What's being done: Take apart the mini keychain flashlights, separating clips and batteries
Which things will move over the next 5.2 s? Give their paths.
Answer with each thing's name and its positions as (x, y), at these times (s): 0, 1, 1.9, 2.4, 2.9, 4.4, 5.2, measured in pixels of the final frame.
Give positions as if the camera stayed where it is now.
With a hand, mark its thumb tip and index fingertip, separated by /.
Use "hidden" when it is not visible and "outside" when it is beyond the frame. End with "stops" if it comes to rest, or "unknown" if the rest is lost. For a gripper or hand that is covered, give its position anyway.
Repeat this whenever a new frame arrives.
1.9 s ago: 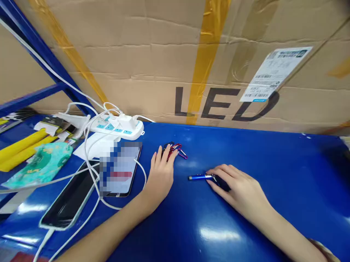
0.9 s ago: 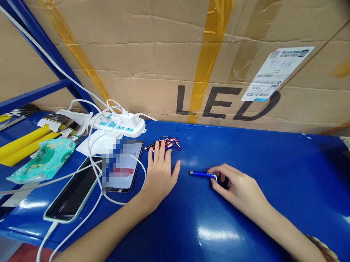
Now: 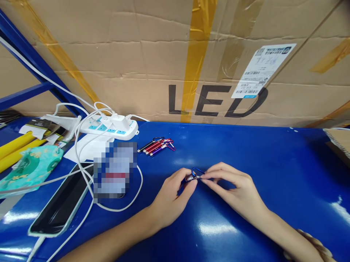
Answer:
blue mini flashlight: (189, 178) hidden (192, 181) (191, 180) (193, 184) (184, 174) (183, 169)
blue carabiner clip: (197, 173) (194, 181) (202, 174) (214, 157) (218, 155) stops
left hand: (194, 179)/(197, 182) (189, 179)/(185, 193) (194, 183)/(199, 190) (196, 183)/(196, 181) (198, 188)/(200, 187) (183, 175)/(190, 174) (179, 172)/(189, 171)
right hand: (206, 180)/(200, 179) (204, 191)/(191, 173) (209, 180)/(200, 177) (216, 162)/(215, 154) (204, 176)/(201, 180) (211, 167)/(206, 169) (216, 165)/(209, 163)

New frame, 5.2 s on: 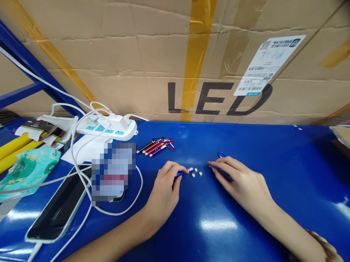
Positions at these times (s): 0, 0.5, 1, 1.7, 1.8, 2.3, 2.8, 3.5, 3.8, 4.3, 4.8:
purple mini flashlight: (157, 150) (157, 150) (160, 149) (174, 156) (182, 160) (197, 174) (195, 177) (192, 191) (190, 189) (194, 197) (181, 188)
purple carabiner clip: (171, 147) (171, 147) (171, 147) (180, 162) (196, 166) (210, 183) (212, 183) (205, 187) (206, 188) (208, 182) (200, 184)
left hand: (179, 174)/(190, 174) (177, 176)/(185, 174) (159, 160)/(161, 151) (165, 159)/(175, 151) (171, 160)/(182, 154) (183, 174)/(195, 166) (188, 176)/(193, 169) (197, 190)/(200, 188) (198, 190)/(199, 190) (200, 198)/(204, 192) (193, 180)/(192, 199)
right hand: (218, 167)/(210, 165) (213, 171)/(204, 167) (224, 164)/(219, 159) (214, 169)/(209, 159) (211, 172)/(206, 158) (218, 172)/(198, 183) (209, 179)/(198, 177) (205, 182)/(204, 191) (205, 183)/(198, 179) (209, 179)/(206, 176) (208, 187)/(204, 188)

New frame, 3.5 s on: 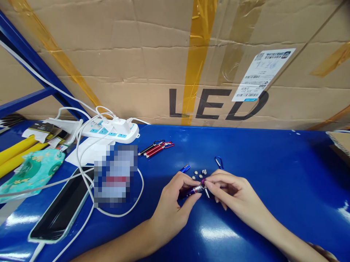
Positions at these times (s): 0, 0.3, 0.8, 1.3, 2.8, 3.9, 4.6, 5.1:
purple mini flashlight: (192, 191) (191, 190) (195, 199) (183, 190) (195, 187) (193, 196) (187, 189) (183, 180)
purple carabiner clip: (205, 188) (206, 190) (208, 184) (201, 186) (207, 179) (223, 162) stops
left hand: (197, 192)/(200, 190) (198, 192)/(199, 191) (200, 200)/(204, 194) (193, 182)/(192, 201) (197, 189)/(204, 190) (201, 198)/(205, 194) (197, 188)/(201, 186) (181, 180)/(193, 175)
right hand: (205, 183)/(204, 193) (205, 184)/(198, 181) (209, 180)/(206, 178) (208, 189)/(204, 190) (212, 185)/(202, 177) (204, 185)/(202, 192) (211, 178)/(205, 176) (208, 182)/(203, 182)

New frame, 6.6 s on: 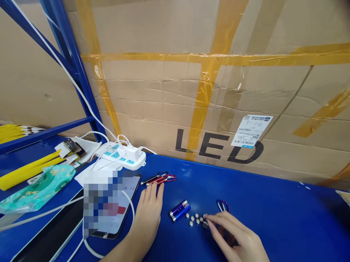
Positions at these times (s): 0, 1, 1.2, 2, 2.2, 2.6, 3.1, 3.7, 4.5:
red mini flashlight: (159, 181) (169, 192) (180, 198) (199, 234) (198, 242) (204, 234) hidden hidden (198, 237)
red carabiner clip: (171, 178) (178, 188) (193, 207) (210, 226) (206, 235) (209, 236) (202, 236) (201, 244) (207, 223)
left hand: (153, 196)/(163, 183) (162, 193)/(165, 191) (170, 199)/(174, 200) (194, 230)/(188, 255) (204, 245)/(199, 259) (204, 233)/(201, 254) (203, 233)/(200, 250) (197, 236)/(194, 253) (202, 240)/(203, 250)
right hand: (212, 225)/(205, 222) (210, 237)/(198, 230) (207, 231)/(203, 207) (212, 228)/(210, 253) (209, 231)/(194, 225) (211, 230)/(191, 218) (207, 245)/(192, 218) (205, 254)/(194, 246) (212, 229)/(205, 235)

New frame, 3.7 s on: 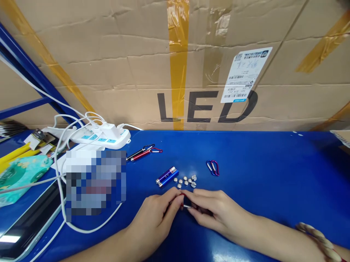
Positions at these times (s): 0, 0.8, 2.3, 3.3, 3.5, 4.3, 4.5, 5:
purple mini flashlight: (166, 175) (166, 175) (166, 175) (166, 175) (166, 175) (163, 167) (163, 168) (170, 174)
red mini flashlight: hidden (180, 198) (181, 203) (175, 186) (174, 184) (161, 163) (160, 163) (165, 171)
red carabiner clip: (186, 202) (191, 183) (203, 165) stops
left hand: (181, 196)/(178, 211) (185, 199)/(188, 208) (189, 204)/(189, 217) (178, 188)/(185, 185) (175, 185)/(182, 181) (154, 168)/(166, 157) (154, 166)/(163, 159) (163, 171)/(170, 165)
right hand: (188, 211)/(179, 206) (196, 187)/(189, 194) (195, 195)/(187, 189) (197, 182)/(195, 183) (196, 189)/(193, 189) (198, 180)/(195, 182) stops

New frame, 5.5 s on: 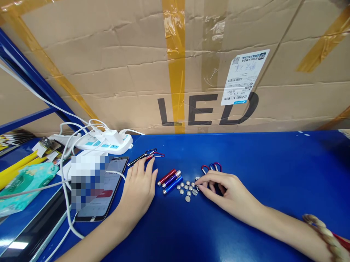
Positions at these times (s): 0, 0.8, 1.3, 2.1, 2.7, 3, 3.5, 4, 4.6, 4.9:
red mini flashlight: (146, 159) (145, 160) (155, 166) (153, 165) (185, 209) (191, 205) (173, 212) (176, 212) (185, 214) (183, 213)
red carabiner clip: (159, 155) (158, 156) (164, 159) (159, 161) (194, 198) (196, 202) (191, 203) (189, 205) (195, 214) (196, 213)
left hand: (155, 169)/(155, 159) (149, 169)/(151, 158) (149, 173)/(157, 157) (154, 171)/(157, 151) (190, 200)/(196, 181) (199, 214)/(200, 188) (189, 211)/(194, 195) (182, 191)/(186, 211) (191, 200)/(195, 212) (193, 204)/(187, 215)
right hand: (200, 185)/(194, 186) (205, 173)/(197, 172) (204, 177)/(197, 173) (202, 181)/(195, 175) (198, 193)/(191, 181) (195, 215)/(189, 198) (192, 208)/(191, 208) (192, 208)/(198, 213) (194, 209)/(201, 215) (195, 206)/(204, 218)

